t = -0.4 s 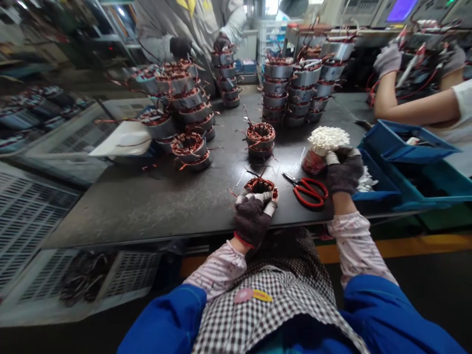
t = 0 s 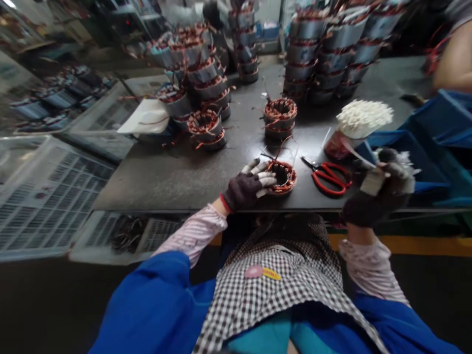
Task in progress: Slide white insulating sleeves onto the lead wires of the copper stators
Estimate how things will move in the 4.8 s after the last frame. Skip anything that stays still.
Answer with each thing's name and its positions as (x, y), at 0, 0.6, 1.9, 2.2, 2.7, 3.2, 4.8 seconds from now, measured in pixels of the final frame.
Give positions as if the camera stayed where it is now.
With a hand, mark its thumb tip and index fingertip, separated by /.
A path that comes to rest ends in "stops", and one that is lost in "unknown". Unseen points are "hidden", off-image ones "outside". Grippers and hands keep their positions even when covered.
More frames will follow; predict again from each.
red-handled scissors: (327, 176) (327, 176) (327, 176) (327, 176) (327, 176) (327, 176) (325, 192)
white insulating sleeve: (359, 157) (287, 211) (283, 195) (284, 195) (282, 200) hidden hidden
left hand: (266, 191)/(275, 186) (269, 188)/(279, 177) (278, 194)/(282, 189) (279, 194)/(282, 189) (277, 197)/(280, 193) (269, 192)/(273, 190) (275, 198)/(270, 176)
right hand: (368, 172)/(359, 166) (301, 239)/(293, 232) (281, 197)/(283, 196) (283, 197)/(284, 197) (281, 197)/(283, 199) (277, 203)/(278, 203) (316, 196)/(321, 193)

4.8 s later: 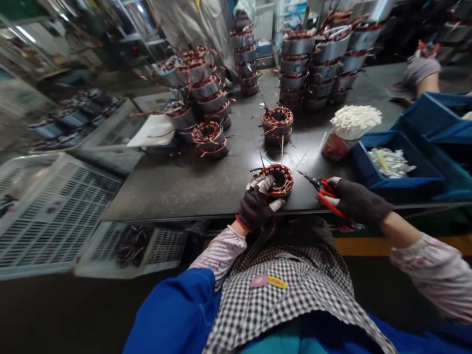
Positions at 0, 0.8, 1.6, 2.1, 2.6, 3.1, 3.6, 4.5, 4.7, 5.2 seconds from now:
copper-wound stator: (277, 182) (278, 183) (279, 180) (271, 131) (285, 103) (280, 107) stops
copper-wound stator: (208, 136) (208, 136) (208, 136) (208, 136) (208, 136) (206, 134) (265, 183) (274, 180) stops
red-handled scissors: (327, 193) (313, 182) (317, 176) (319, 172) (321, 168) (319, 169) (318, 172) (328, 172) stops
left hand: (278, 201)/(272, 179) (279, 199)/(272, 181) (287, 200)/(282, 179) (275, 136)/(269, 142) (290, 115)/(285, 104) (223, 146)/(214, 142) (276, 198)/(272, 188) (276, 197)/(277, 186) (276, 197)/(278, 187) (267, 196)/(271, 189)
right hand: (318, 197)/(322, 194) (306, 185)/(312, 181) unknown

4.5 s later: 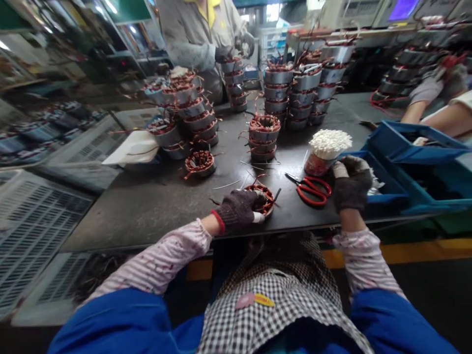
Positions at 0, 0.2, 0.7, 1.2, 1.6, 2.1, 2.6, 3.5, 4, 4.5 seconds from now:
white insulating sleeve: hidden hidden (343, 158) (276, 232) (267, 218) (267, 212) hidden hidden hidden hidden
left hand: (262, 216)/(264, 204) (262, 215)/(264, 205) (254, 214)/(258, 206) (260, 215)/(263, 206) (263, 216)/(267, 210) (266, 215)/(271, 210) (265, 217)/(269, 212) (267, 218)/(270, 216) (245, 222)/(254, 214) (251, 220)/(267, 219)
right hand: (334, 165)/(339, 162) (329, 156)/(332, 154) (346, 161)/(343, 161) (282, 248)/(280, 242) (268, 220)/(272, 218) (267, 216)/(267, 213) unknown

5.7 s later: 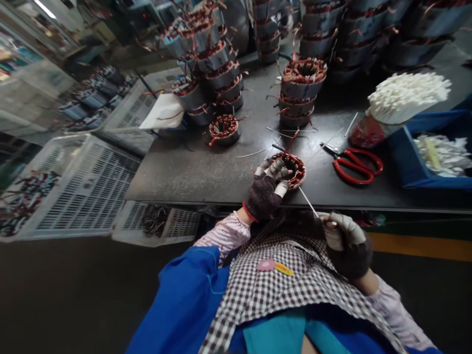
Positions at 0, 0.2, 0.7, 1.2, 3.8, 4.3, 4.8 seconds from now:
white insulating sleeve: (308, 203) (295, 188) (296, 184) hidden (299, 126) stops
left hand: (285, 182)/(288, 172) (288, 181)/(287, 170) (293, 184)/(296, 181) (294, 185)/(298, 183) (286, 177)/(292, 163) (287, 178)/(290, 171) (285, 177)/(288, 163)
right hand: (314, 222)/(309, 220) (304, 202)/(298, 198) (294, 186)/(293, 185) (294, 189)/(290, 192) (321, 215)/(319, 213) (315, 218)/(312, 212) (313, 222)/(309, 215)

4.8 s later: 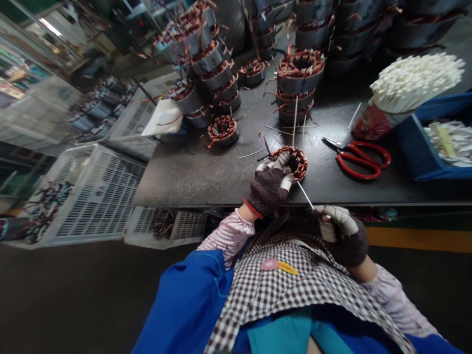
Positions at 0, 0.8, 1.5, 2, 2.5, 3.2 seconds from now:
white insulating sleeve: (305, 195) (301, 188) (298, 192) (290, 195) (301, 190) (300, 188)
left hand: (287, 176)/(290, 161) (284, 175)/(289, 164) (283, 181)/(288, 166) (278, 179)/(280, 166) (291, 185)/(296, 181) (293, 186)/(300, 181)
right hand: (318, 220)/(313, 214) (312, 206)/(303, 202) (303, 212)/(294, 205) (287, 200)/(280, 197) (301, 189)/(304, 189) (296, 187)/(297, 187)

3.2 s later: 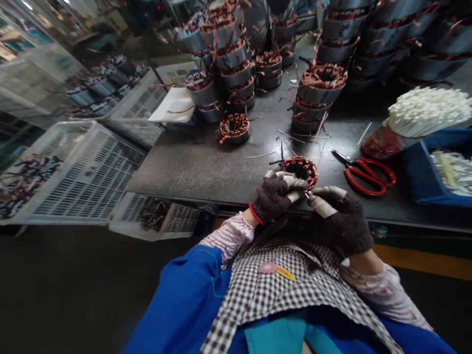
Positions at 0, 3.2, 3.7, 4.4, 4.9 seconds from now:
copper-wound stator: (299, 175) (293, 184) (293, 184) (354, 18) (329, 60)
copper-wound stator: (235, 129) (235, 129) (235, 129) (236, 120) (237, 114)
red-handled scissors: (365, 174) hidden (361, 188) (351, 169) (366, 173)
left hand: (299, 193)/(307, 188) (289, 202)/(284, 178) (293, 207)/(289, 179) (350, 68)/(324, 65) (251, 116)/(243, 103)

